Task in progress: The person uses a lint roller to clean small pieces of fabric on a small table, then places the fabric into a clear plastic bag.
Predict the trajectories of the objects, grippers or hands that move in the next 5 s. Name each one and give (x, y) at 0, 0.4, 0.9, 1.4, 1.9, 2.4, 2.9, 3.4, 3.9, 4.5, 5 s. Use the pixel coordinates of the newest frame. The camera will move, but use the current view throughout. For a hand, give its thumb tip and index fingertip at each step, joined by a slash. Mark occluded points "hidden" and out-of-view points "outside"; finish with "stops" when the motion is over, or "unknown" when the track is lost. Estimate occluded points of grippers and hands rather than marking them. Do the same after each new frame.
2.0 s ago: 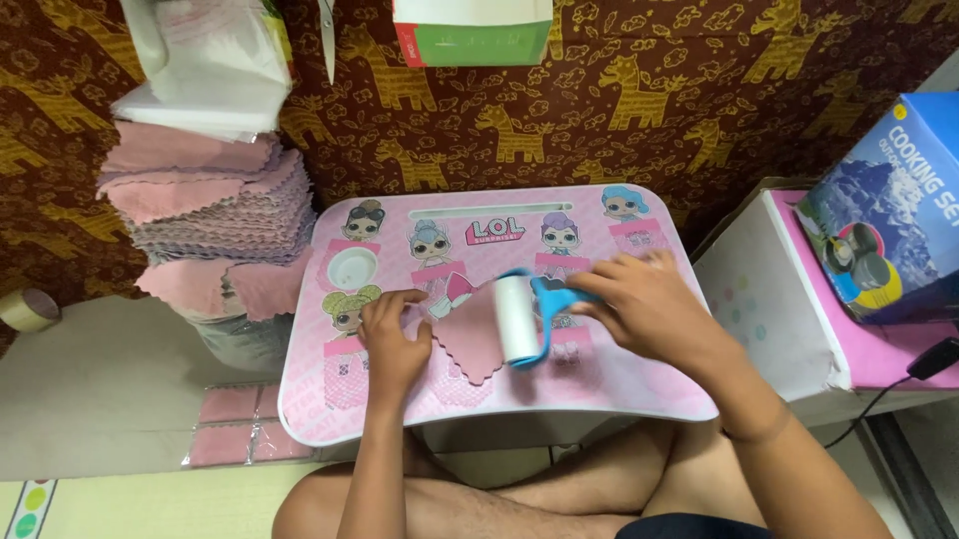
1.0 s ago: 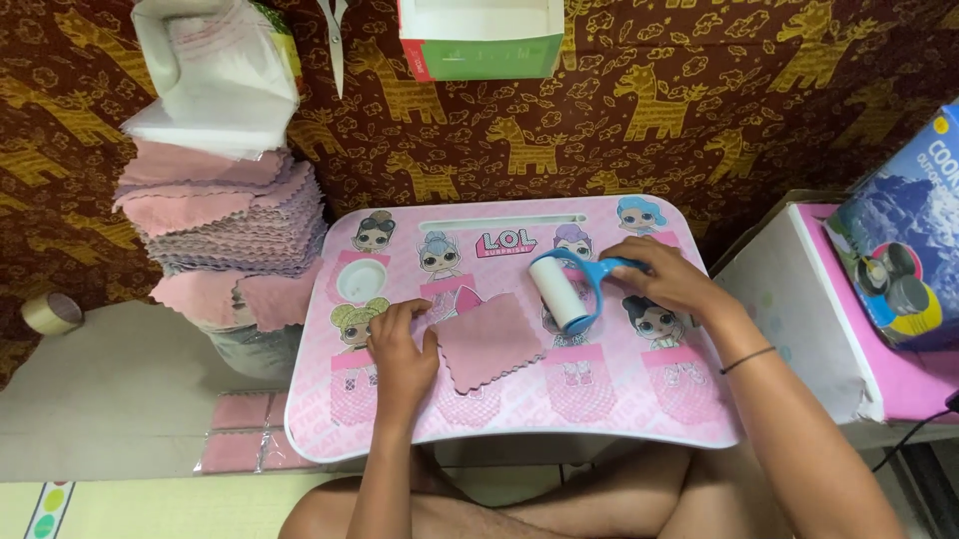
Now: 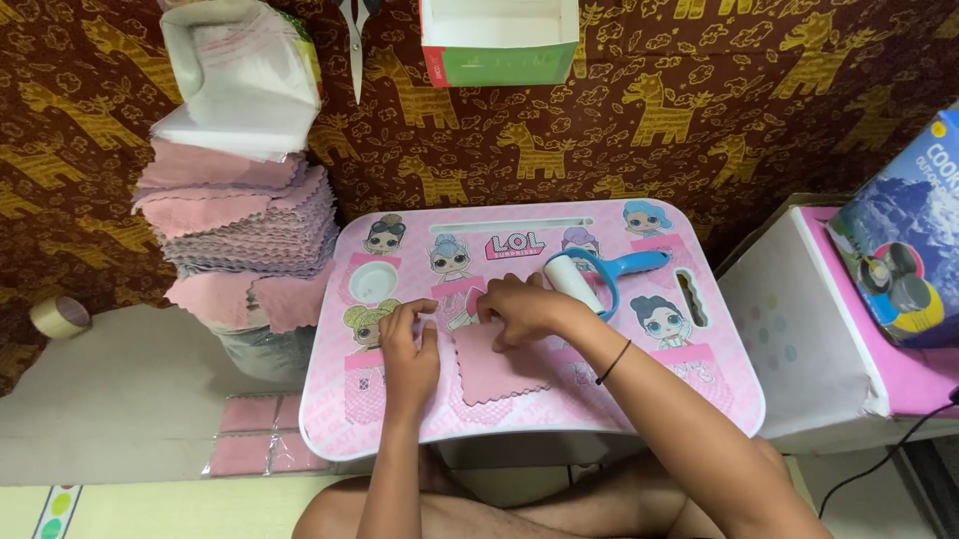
blue-handled lint roller: (575, 283) (575, 283) (575, 292) (566, 292) (501, 343) (543, 328) (554, 323) (483, 353) (516, 342) (573, 331) (538, 329)
pink zigzag-edged fabric piece: (499, 359) (488, 308) (511, 347) (513, 347) (520, 346) (504, 348) (507, 347) (518, 352) (492, 353) (512, 350) (504, 354)
left hand: (433, 325)/(438, 306) (434, 325)/(438, 306) (471, 347)/(470, 325) (469, 337)/(467, 329) (466, 332)/(461, 330) (459, 332)/(460, 331) (459, 334)/(460, 332) (434, 327)/(450, 315) (462, 335)/(461, 331) (459, 337)/(461, 332) (442, 327)/(454, 322)
right hand: (500, 352)/(490, 326) (515, 306)/(502, 298) (614, 288)/(615, 267) (620, 287)/(616, 286) (532, 322)/(547, 320) (580, 313)/(581, 315) (592, 302)/(594, 301) (515, 334)/(523, 335) (547, 326)/(554, 322) (611, 310)/(614, 314) (570, 310)/(577, 307)

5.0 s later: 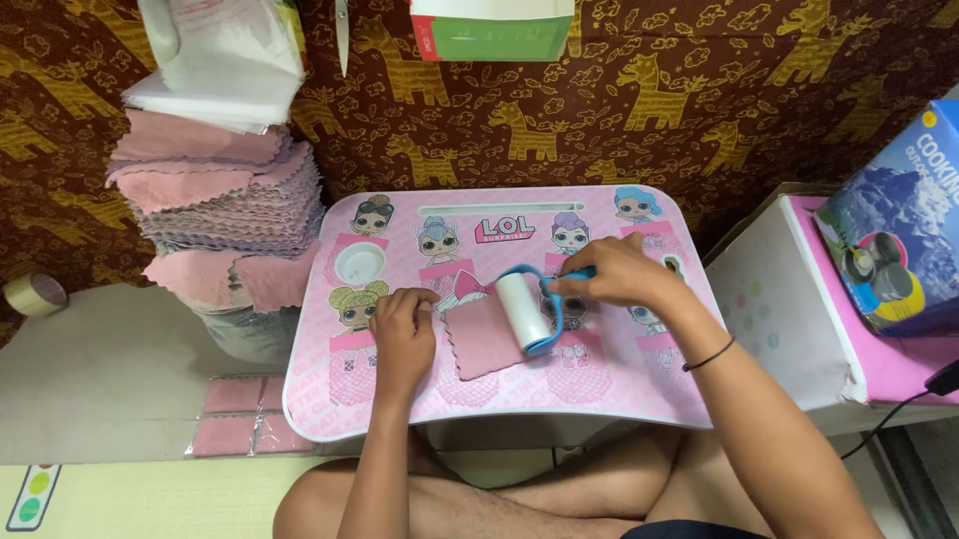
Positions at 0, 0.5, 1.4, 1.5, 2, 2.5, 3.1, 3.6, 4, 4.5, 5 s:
blue-handled lint roller: (524, 310) (460, 329) (567, 279) (558, 295) (518, 325) (511, 313) (515, 371) (492, 352) (476, 318) (462, 304) (544, 355)
pink zigzag-edged fabric piece: (485, 335) (485, 335) (498, 335) (498, 336) (488, 342) (484, 347) (492, 339) (472, 319) (464, 319) (464, 319) (477, 324)
left hand: (428, 309)/(441, 304) (418, 308)/(436, 298) (448, 321)/(446, 316) (447, 322)/(445, 317) (443, 318)/(441, 313) (442, 319)/(439, 314) (436, 310)/(437, 324) (423, 307)/(432, 305) (414, 296)/(425, 294) (409, 299)/(422, 300) (444, 314)/(437, 304)
right hand: (556, 291)/(564, 289) (495, 310)/(502, 314) (611, 319)/(599, 275) (605, 333)/(586, 293) (551, 386)/(540, 335) (545, 387)/(534, 331) (551, 437)/(542, 382) (524, 398)/(513, 357) (505, 360)/(494, 326) (492, 368)/(479, 318) (605, 403)/(572, 363)

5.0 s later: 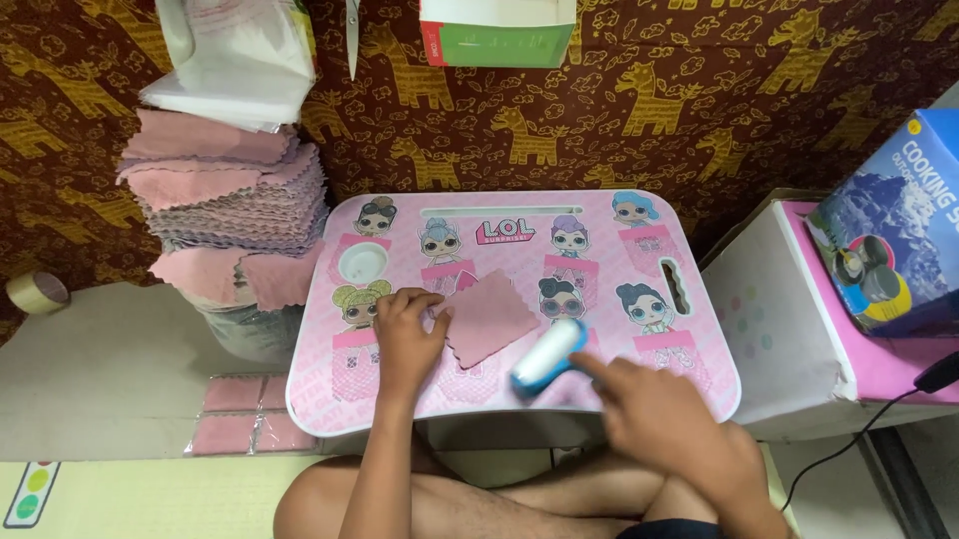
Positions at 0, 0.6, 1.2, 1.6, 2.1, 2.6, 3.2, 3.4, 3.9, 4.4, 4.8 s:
blue-handled lint roller: (547, 353) (574, 259) stops
left hand: (449, 313)/(442, 303) (451, 317)/(447, 309) (446, 317)/(446, 302) (456, 336)/(455, 315) (458, 338)/(451, 309) (431, 296)/(434, 335) (457, 318)/(452, 324) (455, 319)/(452, 325) (434, 329)/(452, 318) (438, 332)/(450, 323) (452, 322)/(455, 320)
right hand: (607, 399)/(575, 361) (644, 274)/(624, 248) (505, 341)/(523, 357) (503, 322)/(522, 319) (497, 323)/(509, 320) (496, 303)/(512, 272) (496, 318)/(488, 305) (504, 317)/(490, 291) (509, 323)/(499, 325) (517, 320)/(511, 328) (505, 316)/(508, 326)

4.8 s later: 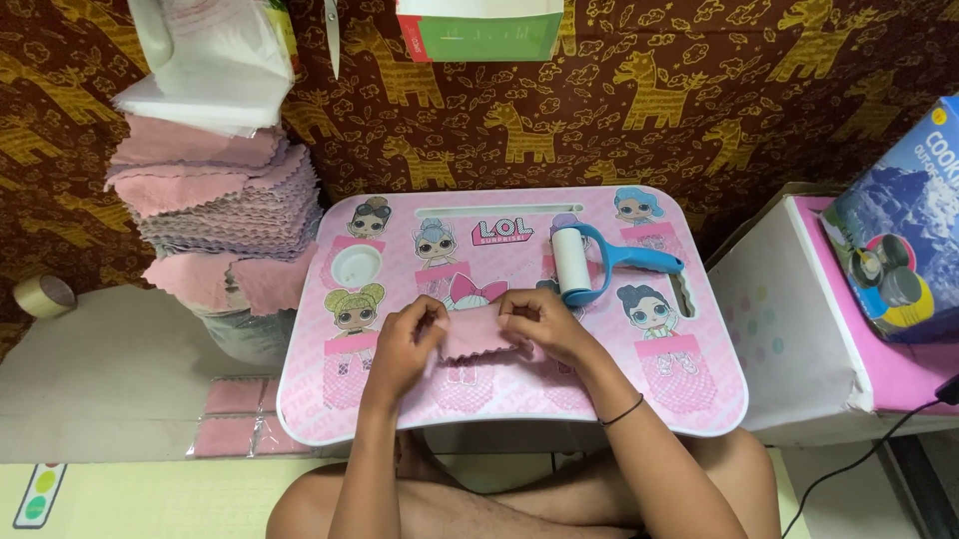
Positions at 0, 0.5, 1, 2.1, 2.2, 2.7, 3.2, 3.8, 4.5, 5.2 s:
blue-handled lint roller: (572, 260) (572, 260) (575, 260) (519, 321) (524, 322) (511, 325) (457, 334) (537, 325) (503, 336) (504, 339)
left hand: (446, 329)/(450, 327) (458, 333)/(461, 321) (462, 355)/(465, 322) (455, 353)/(464, 322) (455, 354)/(464, 323) (429, 328)/(436, 310) (419, 325)/(430, 310) (450, 334)/(461, 315) (445, 346)/(447, 337) (448, 345)/(446, 348)
right hand: (500, 323)/(503, 333) (529, 310)/(526, 313) (628, 264)/(633, 256) (566, 317)/(560, 312) (570, 319)/(565, 314) (550, 301)/(550, 303) (501, 312)/(495, 315) (580, 310)/(580, 310) (551, 393)/(530, 336) (560, 411)/(530, 345)

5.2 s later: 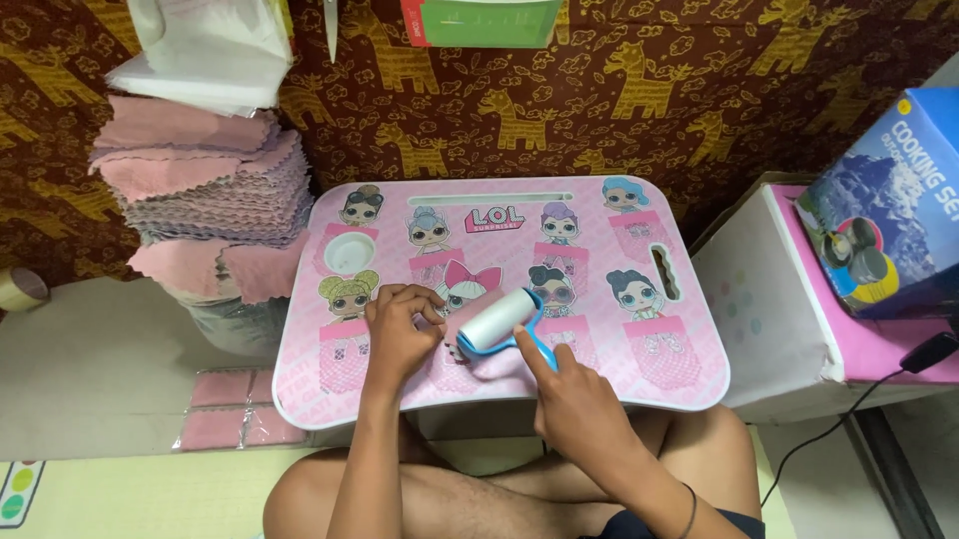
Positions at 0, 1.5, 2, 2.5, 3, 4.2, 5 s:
blue-handled lint roller: (498, 322) (499, 329) (456, 303) (481, 337) (563, 266) (560, 244) (558, 247)
pink zigzag-edged fabric piece: (469, 319) (466, 323) (466, 323) (464, 316) (472, 324) (485, 333) (481, 326)
left hand: (442, 329)/(440, 332) (427, 307)/(425, 298) (419, 302)/(418, 296) (434, 316)/(432, 306) (443, 312)/(438, 312) (432, 302)/(431, 307) (458, 331)/(466, 317)
right hand: (553, 390)/(524, 326) (559, 395)/(528, 329) (490, 363)/(477, 304) (532, 415)/(503, 346) (617, 300)/(612, 267) (501, 332)/(495, 319) (618, 272)/(616, 241)

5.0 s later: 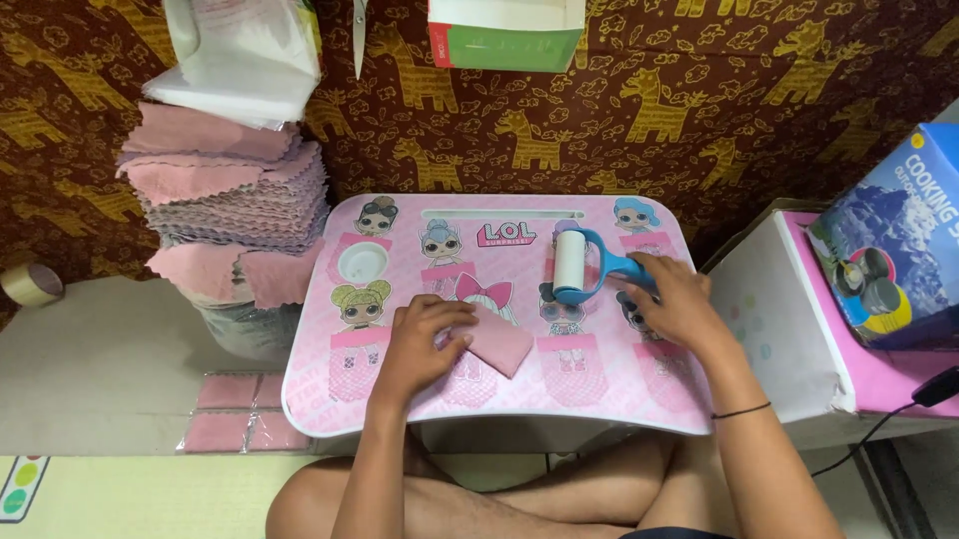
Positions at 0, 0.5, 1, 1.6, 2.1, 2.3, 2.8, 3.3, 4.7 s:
blue-handled lint roller: (571, 262) (488, 333) (524, 350) (473, 333) (503, 339) (528, 345) (537, 341) (490, 336) (539, 92)
left hand: (469, 342)/(477, 328) (468, 329)/(466, 317) (463, 331)/(470, 316) (432, 315)/(455, 306) (467, 332)/(474, 320) (466, 334)/(474, 321) (467, 344)/(469, 330) (465, 332)/(468, 310) (466, 327)/(460, 308)
right hand: (630, 289)/(629, 258) (554, 351)/(536, 320) (608, 386)/(573, 351) (539, 351)/(510, 330) (571, 361)/(548, 343) (598, 365)/(578, 351) (601, 340)/(583, 333) (558, 348)/(534, 334) (556, 212)/(551, 190)

